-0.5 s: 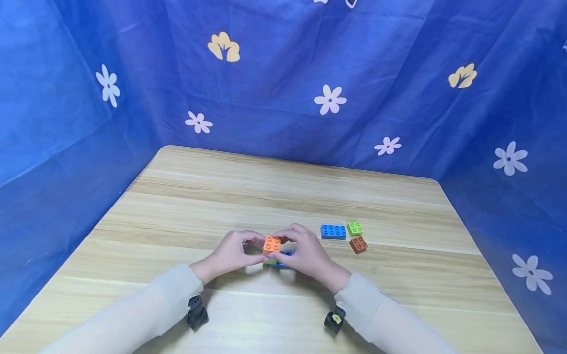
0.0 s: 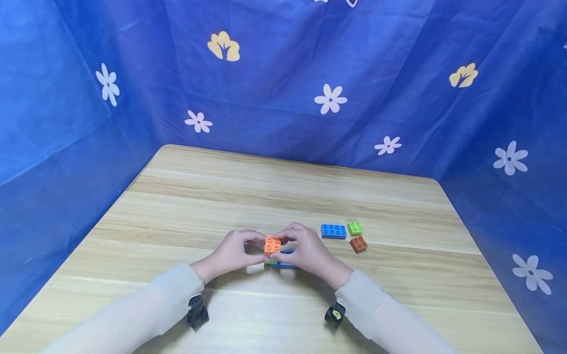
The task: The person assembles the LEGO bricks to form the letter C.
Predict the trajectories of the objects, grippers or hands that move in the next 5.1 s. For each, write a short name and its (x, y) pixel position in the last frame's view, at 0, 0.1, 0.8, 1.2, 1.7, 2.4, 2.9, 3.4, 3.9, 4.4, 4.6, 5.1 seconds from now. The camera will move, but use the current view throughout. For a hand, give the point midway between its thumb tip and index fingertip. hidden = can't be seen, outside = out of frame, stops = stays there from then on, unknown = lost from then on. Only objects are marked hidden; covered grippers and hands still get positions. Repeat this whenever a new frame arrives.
brown square brick: (358, 244) (358, 244) (358, 244) (358, 244) (358, 244) (358, 244) (358, 244) (358, 244) (359, 244) (362, 242) (358, 241) (326, 234)
right hand: (256, 249) (256, 250) (257, 249) (257, 249) (275, 245) (316, 243) (342, 239) (346, 244) (343, 245) (347, 243) (342, 242) (309, 236)

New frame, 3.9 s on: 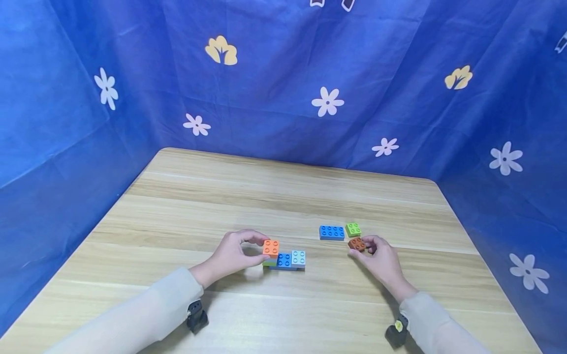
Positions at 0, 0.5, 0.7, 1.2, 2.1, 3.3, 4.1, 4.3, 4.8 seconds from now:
brown square brick: (357, 245) (360, 243) (356, 242) (324, 235) (277, 240) (271, 245) stops
right hand: (342, 246) (346, 245) (341, 243) (307, 238) (260, 242) (256, 247) (257, 248) (256, 248) (272, 244)

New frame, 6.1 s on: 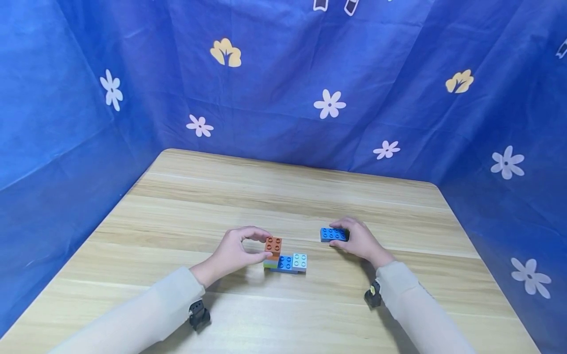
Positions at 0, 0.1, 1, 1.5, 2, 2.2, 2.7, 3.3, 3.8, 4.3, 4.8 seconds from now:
long blue brick: (333, 235) (333, 235) (310, 228) (291, 239) stops
right hand: (316, 235) (316, 236) (293, 230) (273, 241) (270, 243) (270, 244) (270, 245) (270, 244) (277, 245) (311, 238) (334, 230)

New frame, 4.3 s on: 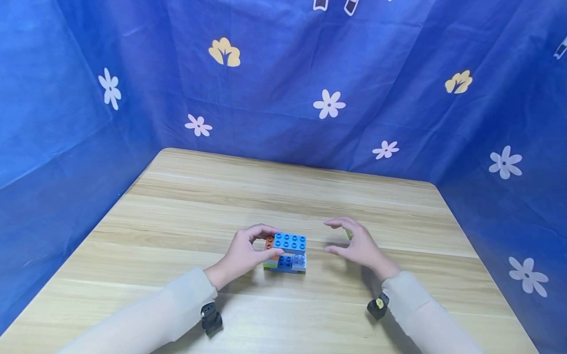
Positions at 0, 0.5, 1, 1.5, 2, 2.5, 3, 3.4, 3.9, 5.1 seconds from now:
lime green square brick: (349, 233) (349, 233) (353, 231) (348, 229) (320, 246) (308, 253) stops
left hand: (267, 244) (267, 244) (267, 244) (267, 244) (266, 245) (267, 245) (267, 245) (267, 246) (267, 246) (254, 258)
right hand: (311, 237) (333, 230) (337, 231) (332, 230) (303, 247) (289, 255) stops

